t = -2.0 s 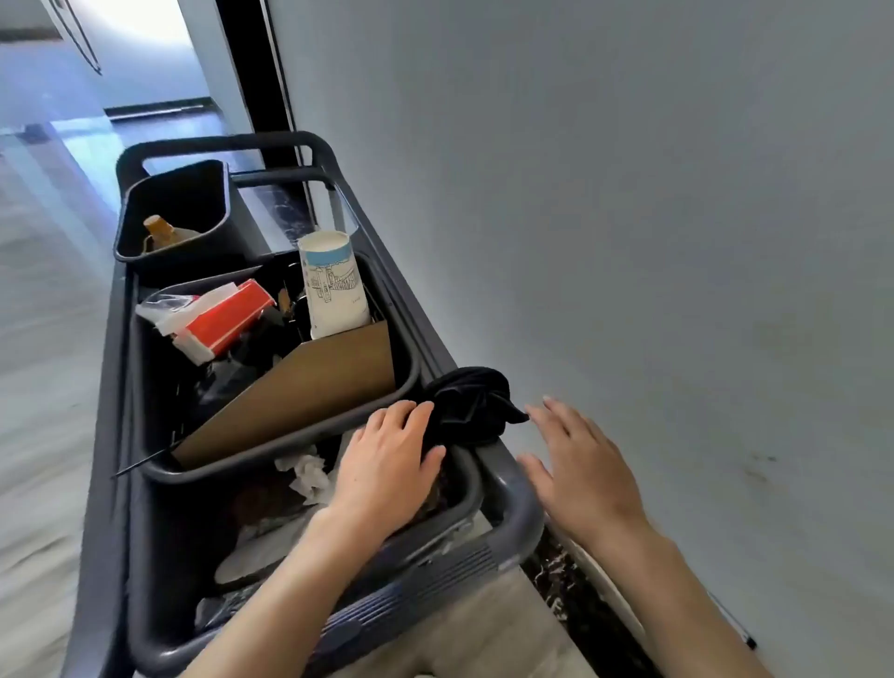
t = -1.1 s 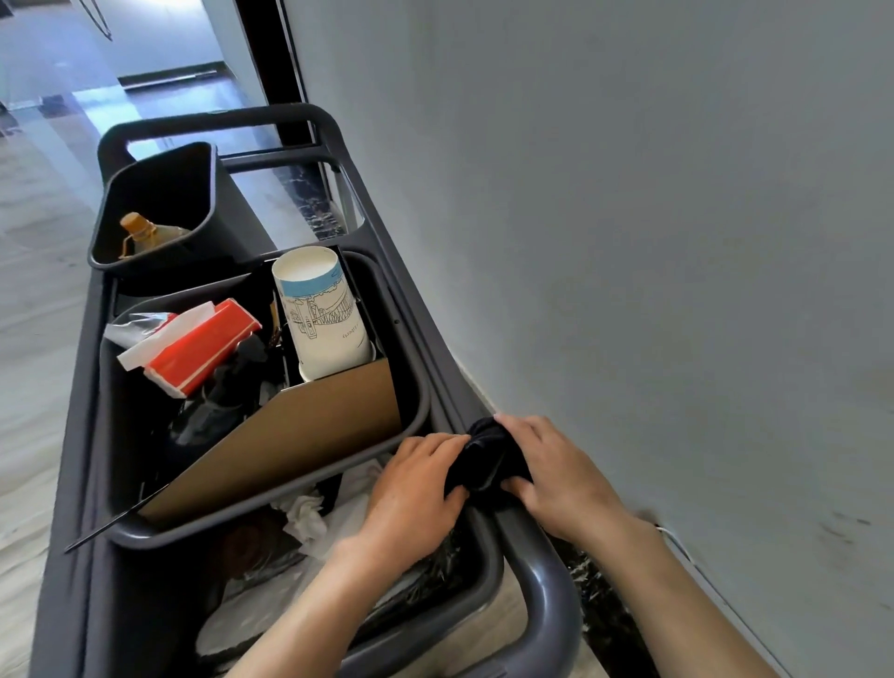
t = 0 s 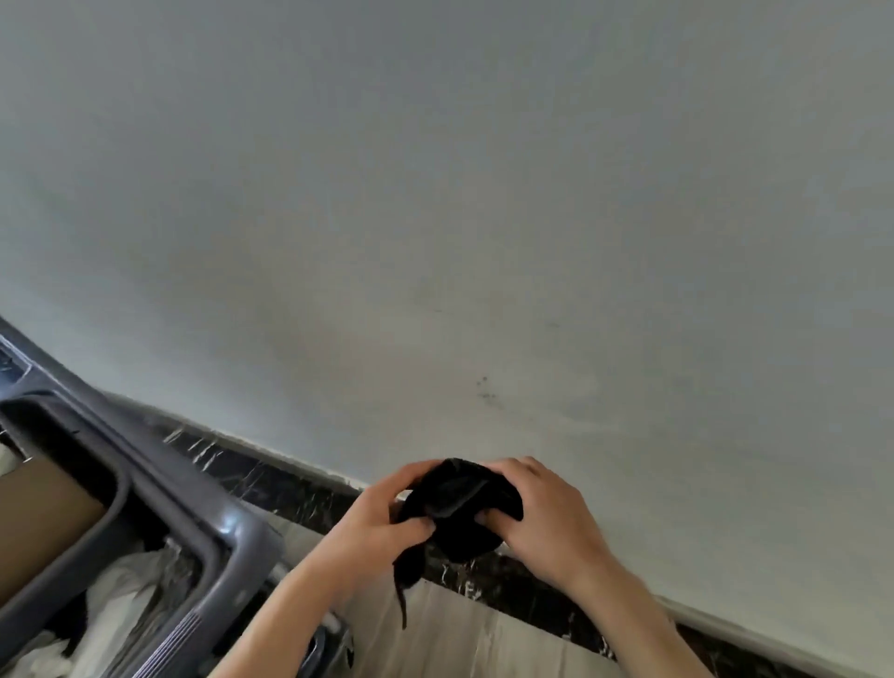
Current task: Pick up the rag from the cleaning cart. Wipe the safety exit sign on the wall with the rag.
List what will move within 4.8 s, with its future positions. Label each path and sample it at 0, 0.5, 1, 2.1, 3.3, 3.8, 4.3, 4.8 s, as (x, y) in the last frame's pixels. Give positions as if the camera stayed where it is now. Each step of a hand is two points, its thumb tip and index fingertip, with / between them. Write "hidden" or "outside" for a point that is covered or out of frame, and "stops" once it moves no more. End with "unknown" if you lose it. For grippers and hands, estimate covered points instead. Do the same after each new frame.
black cloth rag: (458, 510) (547, 545) (521, 550) (518, 554) (479, 488) (462, 484) (493, 496) (544, 513)
left hand: (430, 523)/(452, 469) (525, 513)/(531, 503) (510, 531)/(515, 533) (505, 549)/(500, 522) (507, 403)/(507, 379) stops
right hand: (476, 507)/(469, 467) (557, 558)/(562, 508) (520, 546)/(525, 522) (516, 538)/(522, 532) (469, 491)/(483, 473) (468, 496)/(467, 475) (505, 512)/(506, 489) (551, 530)/(556, 507)

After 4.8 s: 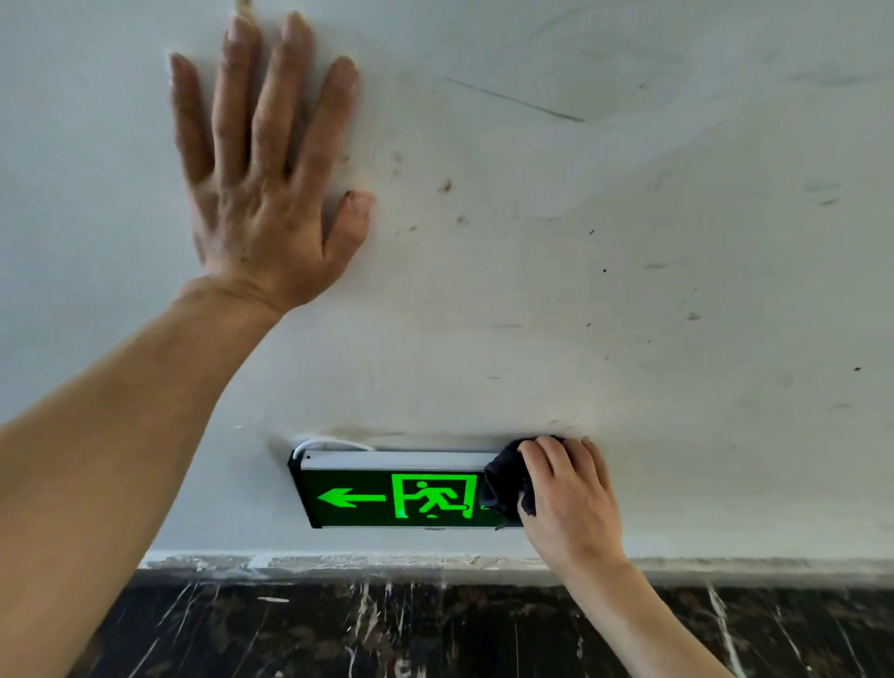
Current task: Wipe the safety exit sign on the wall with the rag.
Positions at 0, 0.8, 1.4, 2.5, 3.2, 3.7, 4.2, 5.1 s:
black cloth rag: (510, 478) (575, 561) (582, 482) (549, 571) (493, 555) (360, 560) (257, 589) (559, 524)
left hand: (356, 168)/(324, 54) (350, 170)/(321, 55) (353, 176)/(323, 72) (349, 170)/(301, 82) (341, 172)/(301, 122) (346, 180)/(315, 138) (352, 184)/(329, 144) (352, 176)/(311, 73)
right hand: (532, 508)/(531, 459) (577, 586)/(581, 539) (584, 479)/(587, 446) (565, 566)/(564, 548) (504, 535)/(500, 530) (358, 557)/(368, 530) (260, 590)/(261, 563) (543, 514)/(563, 493)

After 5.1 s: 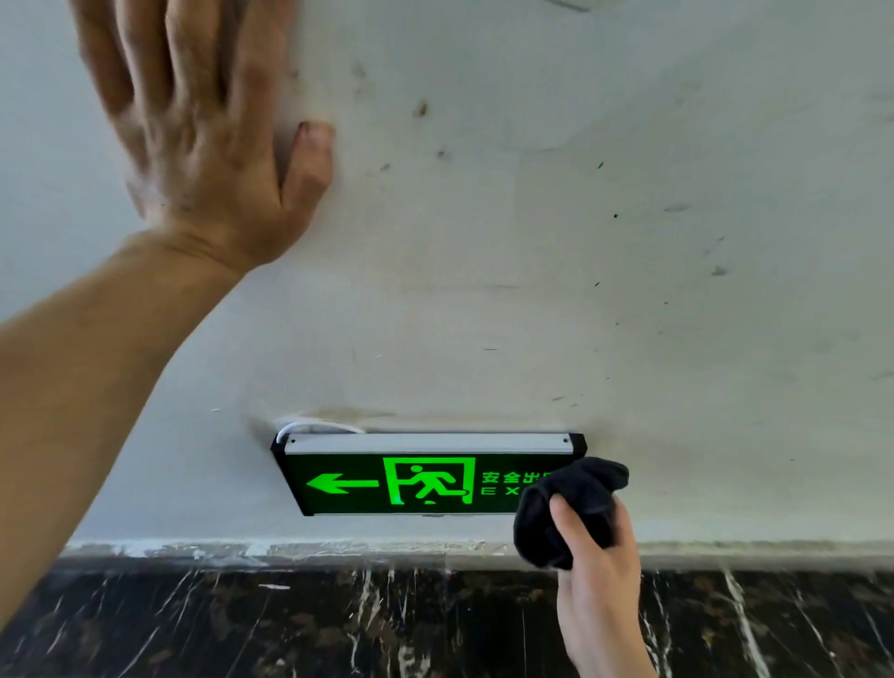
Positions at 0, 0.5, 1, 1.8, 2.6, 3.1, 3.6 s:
black cloth rag: (566, 510) (545, 484) (357, 486) (465, 561) (486, 504) (343, 508) (311, 538)
left hand: (310, 103)/outside (302, 103)/outside (315, 105)/(263, 29) (304, 109)/(249, 22) (295, 110)/(241, 52) (283, 134)/(260, 128) (297, 114)/(268, 81)
right hand: (548, 500)/(570, 476) (532, 467)/(554, 460) (338, 477)/(353, 474) (465, 544)/(484, 526) (475, 478)/(499, 480) (347, 482)/(371, 486) (329, 514)/(348, 509)

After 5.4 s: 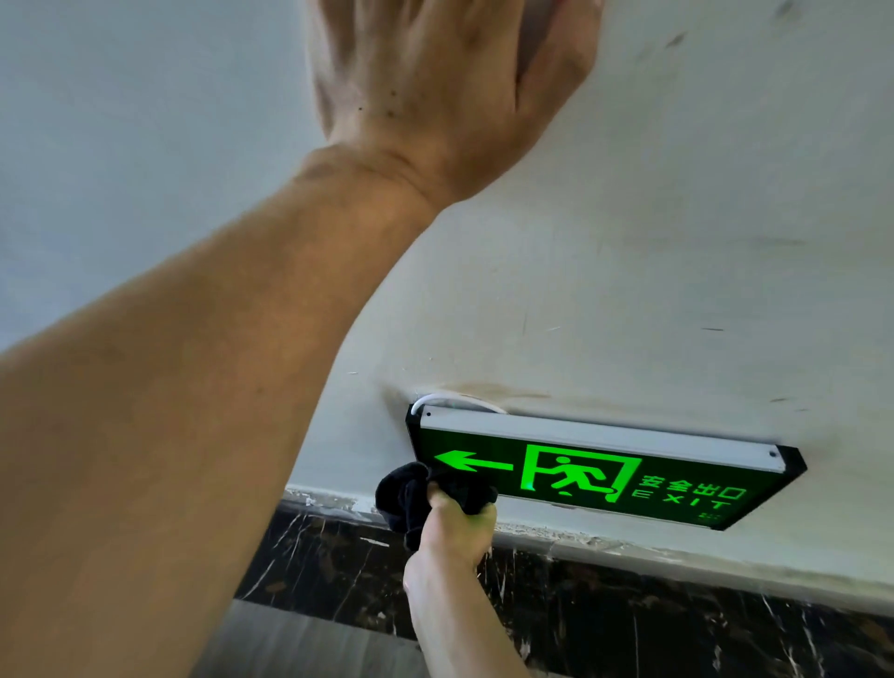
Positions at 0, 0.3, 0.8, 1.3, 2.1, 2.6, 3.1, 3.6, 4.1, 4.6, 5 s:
black cloth rag: (423, 498) (408, 507) (547, 556) (657, 585) (468, 621) (366, 427) (388, 445) (410, 495) (408, 584) (549, 626) (674, 659)
left hand: outside outside outside outside (484, 644)/(466, 552) (375, 433)/(337, 402) (387, 457)/(385, 427) (400, 508)/(403, 486) (386, 512)/(457, 529) (503, 603)/(545, 541) outside/(598, 558)
right hand: (426, 486)/(456, 480) (412, 493)/(436, 485) (549, 534)/(570, 530) (663, 552)/(686, 543) (595, 504)/(587, 452) (586, 253)/(595, 138) (579, 251)/(589, 143) (576, 251)/(585, 139) (593, 254)/(597, 137) outside/(576, 568) outside/(703, 634)

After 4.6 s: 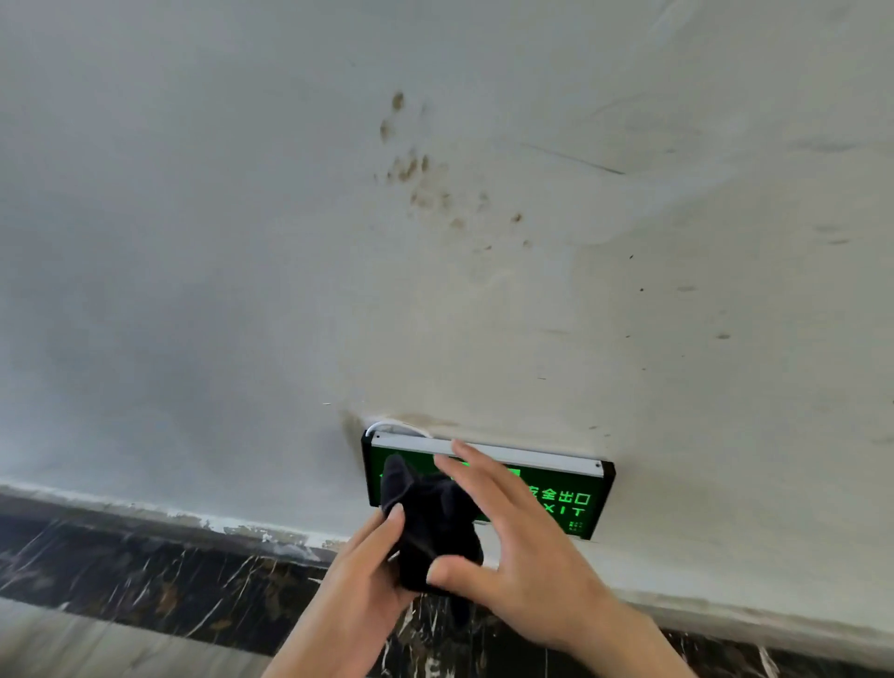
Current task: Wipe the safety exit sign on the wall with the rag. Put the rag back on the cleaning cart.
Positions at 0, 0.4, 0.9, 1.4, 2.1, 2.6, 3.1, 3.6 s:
black cloth rag: (430, 528) (491, 537) (522, 492) (563, 86) hidden hidden hidden hidden
left hand: (405, 510)/(435, 488) (487, 582)/(466, 502) (515, 562)/(503, 487) (487, 51)/(453, 147) unknown
right hand: (423, 578)/(429, 458) (502, 551)/(499, 514) (565, 463)/(534, 446) (736, 50)/(686, 27) unknown

